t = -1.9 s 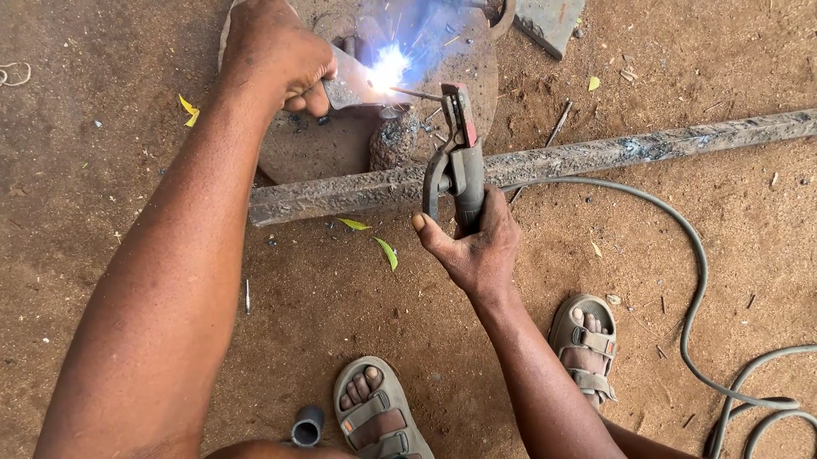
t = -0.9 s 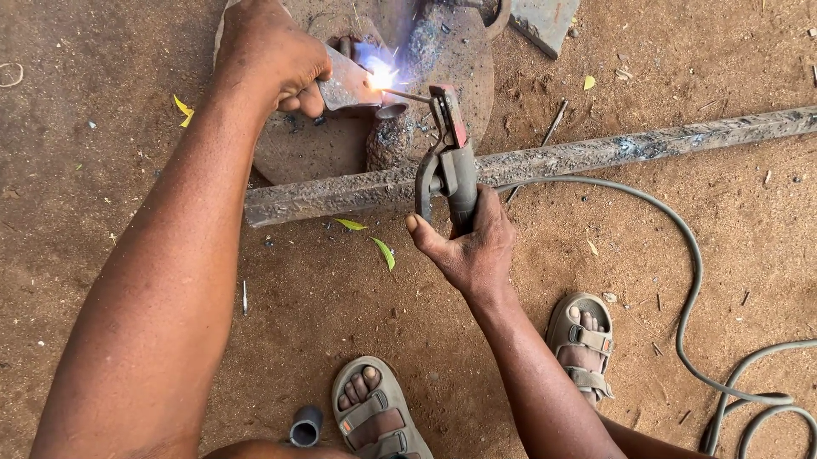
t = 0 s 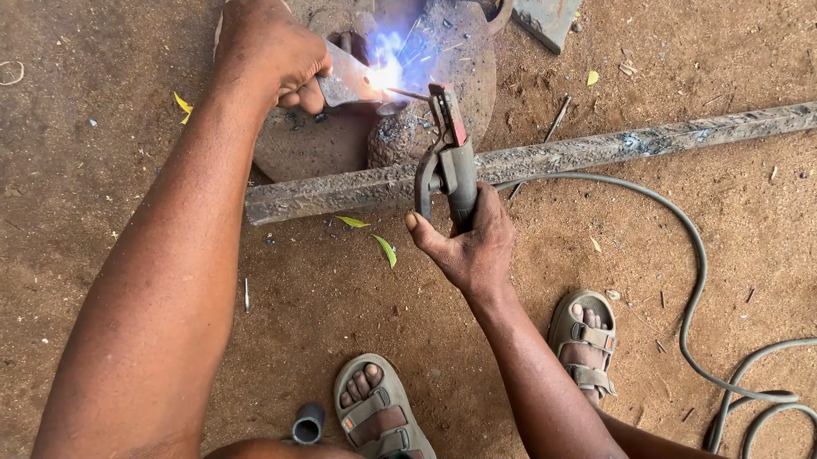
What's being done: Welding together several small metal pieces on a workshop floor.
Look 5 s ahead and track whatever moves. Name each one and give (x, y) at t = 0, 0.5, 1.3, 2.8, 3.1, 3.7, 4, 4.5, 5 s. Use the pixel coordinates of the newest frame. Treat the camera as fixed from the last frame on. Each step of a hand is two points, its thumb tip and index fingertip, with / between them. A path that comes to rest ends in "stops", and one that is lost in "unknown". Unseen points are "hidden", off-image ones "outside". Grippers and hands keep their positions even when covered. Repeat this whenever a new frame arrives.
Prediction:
right hand: (409, 218)/(460, 192) (409, 220)/(458, 198) (408, 219)/(460, 198) (407, 221)/(459, 207) (407, 221)/(459, 208) (407, 221)/(458, 208) (407, 220)/(457, 209) (407, 221)/(456, 209) (407, 222)/(456, 203)

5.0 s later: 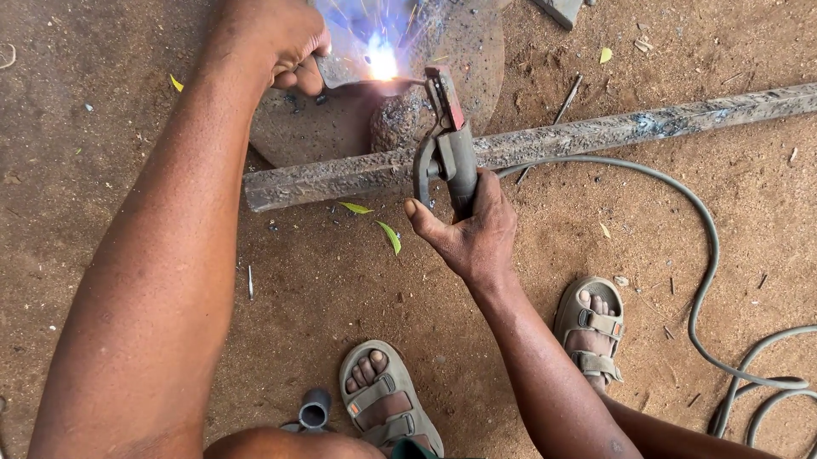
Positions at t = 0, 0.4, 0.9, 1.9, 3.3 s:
welding electrode holder with rod: (452, 143) (452, 143) (451, 143) (451, 142) (521, 133)
flat metal plate with pipe sleeve: (350, 60) (349, 60) (350, 61) (352, 61) (403, 68)
left hand: (317, 41)/(318, 46) (314, 40)/(316, 46) (320, 44)/(320, 53) (318, 41)/(318, 47) (367, 40)/(373, 39)
right hand: (408, 207)/(459, 187) (409, 206)/(460, 188) (409, 207)/(460, 192) (409, 205)/(461, 192) (469, 187)/(513, 168)

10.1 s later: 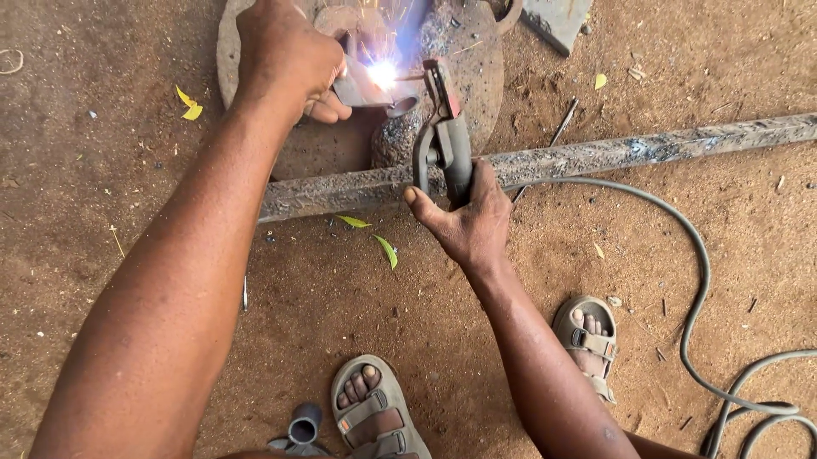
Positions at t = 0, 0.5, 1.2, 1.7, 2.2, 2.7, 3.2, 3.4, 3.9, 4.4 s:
left hand: (332, 56)/(308, 27) (332, 55)/(300, 23) (331, 56)/(303, 39) (330, 58)/(312, 50) (333, 60)/(321, 58) (334, 61)/(326, 66) stops

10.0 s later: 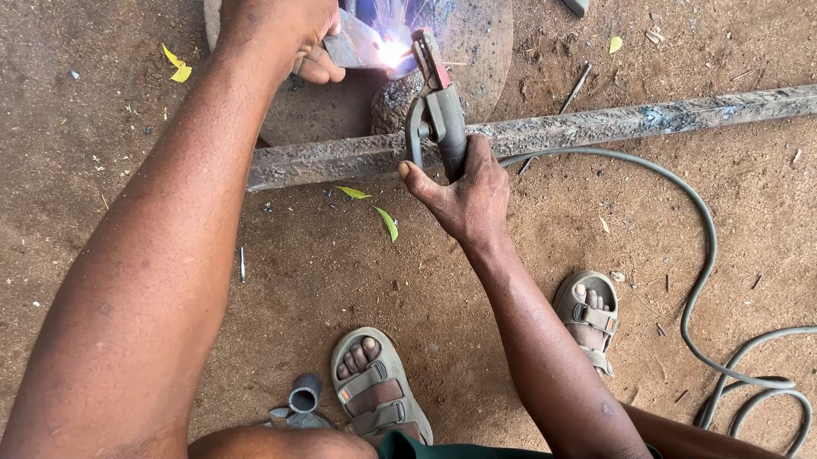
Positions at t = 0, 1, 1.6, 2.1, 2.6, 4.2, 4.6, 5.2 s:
welding electrode holder with rod: (442, 105) (473, 102) (475, 101) (465, 100) (456, 101) (467, 103) (450, 102) (442, 96)
flat metal plate with pipe sleeve: (356, 46) hidden (371, 52) (379, 54) (373, 56) hidden (344, 66) (367, 73)
right hand: (402, 169)/(457, 165) (430, 162)/(472, 159) (431, 159)/(473, 160) (422, 159)/(468, 157) (415, 160)/(464, 162) (423, 157)/(465, 153) (413, 160)/(452, 151) (404, 153)/(448, 151)

